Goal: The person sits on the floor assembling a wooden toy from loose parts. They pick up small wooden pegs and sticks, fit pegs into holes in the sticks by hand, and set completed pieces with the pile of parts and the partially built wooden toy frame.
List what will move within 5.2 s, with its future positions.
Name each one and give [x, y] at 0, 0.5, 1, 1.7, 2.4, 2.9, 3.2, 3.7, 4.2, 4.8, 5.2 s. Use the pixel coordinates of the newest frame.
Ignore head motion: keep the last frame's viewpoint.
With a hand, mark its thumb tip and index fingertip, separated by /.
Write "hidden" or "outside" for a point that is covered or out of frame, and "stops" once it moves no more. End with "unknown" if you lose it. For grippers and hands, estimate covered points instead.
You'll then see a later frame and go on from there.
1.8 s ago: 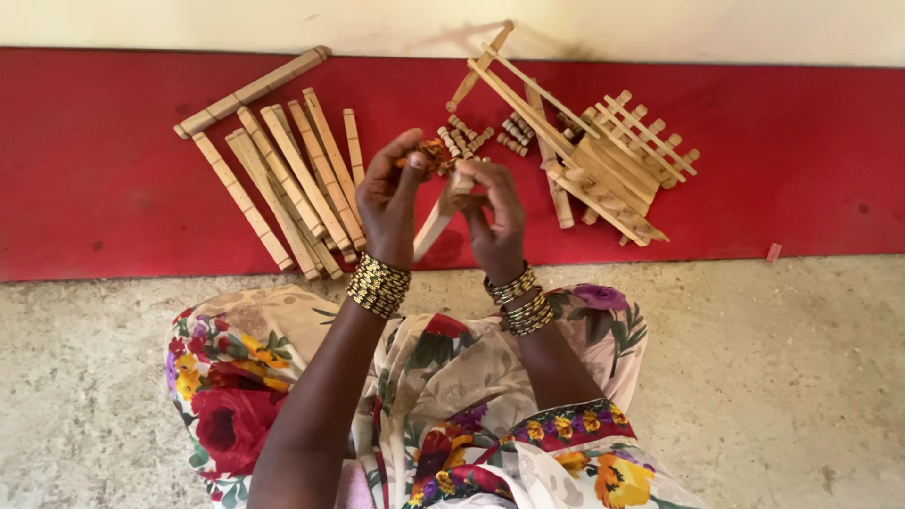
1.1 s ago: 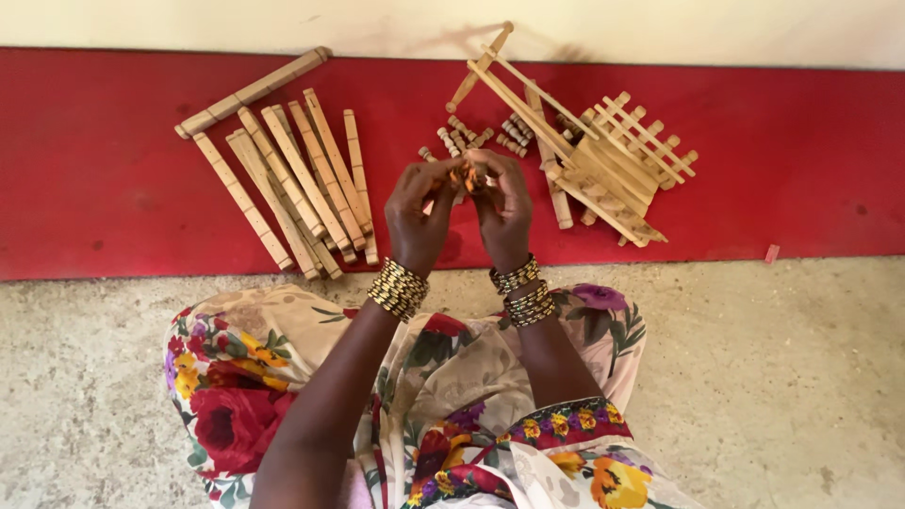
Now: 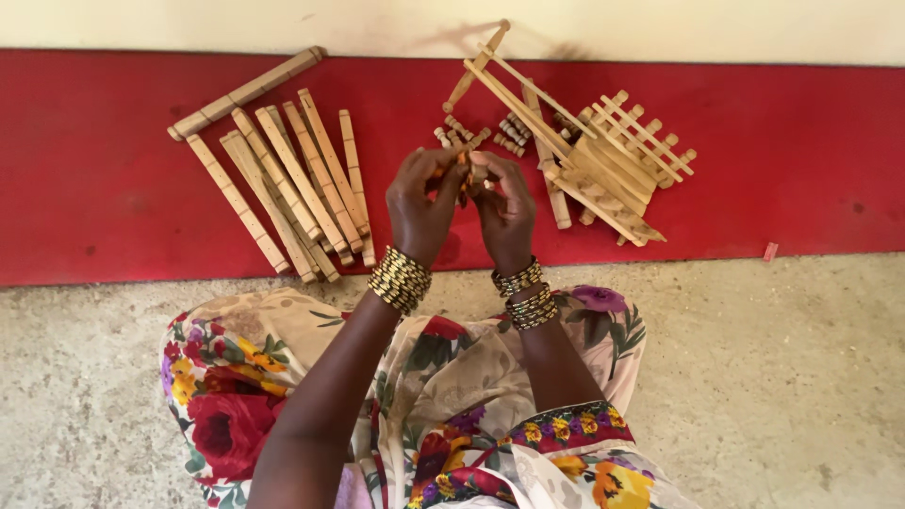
square wooden stick: [467, 195] [431, 204] [462, 188] [441, 198] [438, 194] [404, 199] [398, 197] [401, 199] [414, 213] stops
small orange and dark patterned rag: [465, 175] [409, 237] [453, 182] [409, 231] [452, 220] [415, 208] [420, 217] [428, 228] [443, 213] [432, 207] [438, 192]
left hand: [456, 167]/[456, 149] [408, 222]/[409, 217] [447, 179]/[445, 165] [411, 222]/[408, 222] [451, 223]/[442, 212] [421, 201]/[397, 169] [410, 193]/[404, 176] [412, 189]/[410, 173] [412, 185]/[402, 171] [417, 188]/[407, 168] [426, 194]/[420, 163]
right hand: [470, 187]/[477, 155] [452, 189]/[452, 164] [468, 182]/[473, 153] [464, 186]/[469, 155] [455, 189]/[458, 158] [420, 216]/[427, 170] [419, 220]/[414, 187] [428, 215]/[419, 200] [454, 198]/[450, 193] [438, 192]/[430, 182] [432, 205]/[435, 175]

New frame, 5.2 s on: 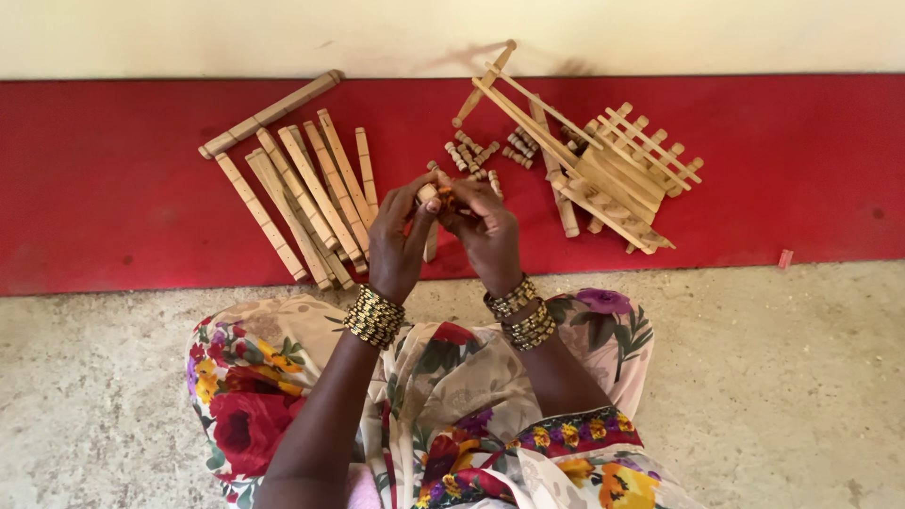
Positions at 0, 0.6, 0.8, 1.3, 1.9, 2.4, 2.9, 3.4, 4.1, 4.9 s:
square wooden stick: [430, 225] [433, 220] [440, 222] [407, 227] [396, 230] [402, 232] [377, 222] [386, 220] [390, 219] [417, 234]
small orange and dark patterned rag: [447, 202] [434, 203] [447, 196] [421, 228] [406, 223] [410, 216] [403, 228] [407, 227] [408, 232] [429, 223]
left hand: [435, 203]/[430, 174] [443, 225]/[440, 200] [449, 226]/[443, 199] [407, 180]/[406, 167] [385, 188]/[398, 163] [390, 178]/[405, 165] [347, 161]/[364, 154] [367, 163]/[383, 155] [374, 159]/[392, 150] [417, 182]/[434, 172]
right hand: [442, 214]/[445, 186] [446, 203]/[443, 190] [461, 194]/[457, 182] [421, 221]/[413, 204] [406, 228]/[401, 207] [409, 226]/[404, 202] [405, 235]/[399, 216] [404, 237]/[398, 214] [412, 237]/[407, 215] [432, 215]/[420, 198]

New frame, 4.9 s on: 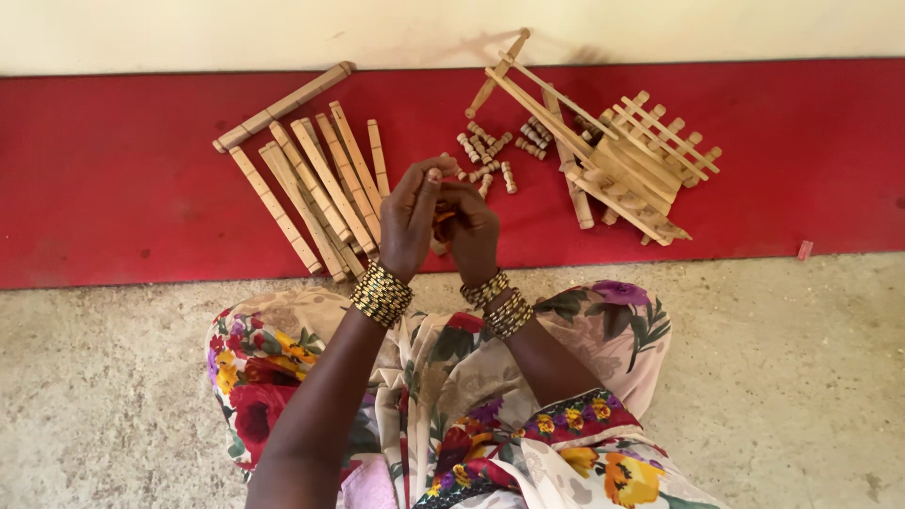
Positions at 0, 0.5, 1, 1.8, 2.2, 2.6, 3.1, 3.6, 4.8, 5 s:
square wooden stick: [431, 226] [423, 225] [428, 226] [416, 217] [409, 213] [402, 209] [393, 204] [401, 209] [384, 215] [389, 223]
small orange and dark patterned rag: [443, 215] [434, 208] [439, 218] [426, 231] [433, 201] [440, 213] [423, 235] [422, 229] stops
left hand: [432, 174]/[448, 164] [411, 170]/[429, 162] [421, 172]/[437, 163] [405, 168]/[423, 162] [417, 163]/[436, 158] [424, 172]/[443, 166] [367, 142]/[387, 139] [387, 154]/[407, 152] [339, 166]/[363, 187] [352, 170]/[376, 207]
right hand: [445, 208]/[433, 191] [432, 208]/[432, 179] [437, 206]/[434, 193] [430, 225]/[423, 213] [427, 223]/[423, 212] [430, 217]/[434, 202] [421, 225]/[430, 218] [428, 217]/[418, 198] [424, 231]/[417, 209] [425, 230]/[415, 218]

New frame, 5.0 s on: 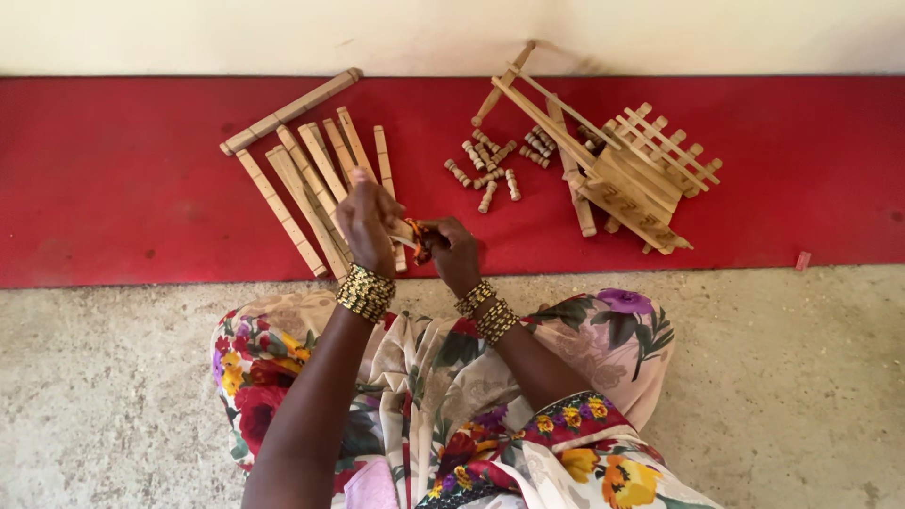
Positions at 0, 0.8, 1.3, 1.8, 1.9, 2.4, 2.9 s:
square wooden stick: [394, 228] [404, 203] [405, 204] [401, 226] [407, 229] [431, 232] [435, 240]
small orange and dark patterned rag: [420, 238] [416, 230] [417, 229] [422, 229] [425, 229] [429, 225] [438, 234]
left hand: [359, 175]/[383, 211] [387, 160]/[407, 155] [388, 157]/[409, 155] [348, 164]/[370, 159] [360, 157]/[376, 153] [399, 168]/[440, 148] [392, 188]/[449, 165]
right hand: [429, 235]/[419, 223] [426, 230]/[420, 215] [417, 242]/[414, 214] [431, 229]/[424, 209] [435, 226]/[426, 210] [437, 225]/[432, 198] [445, 229]/[429, 208]

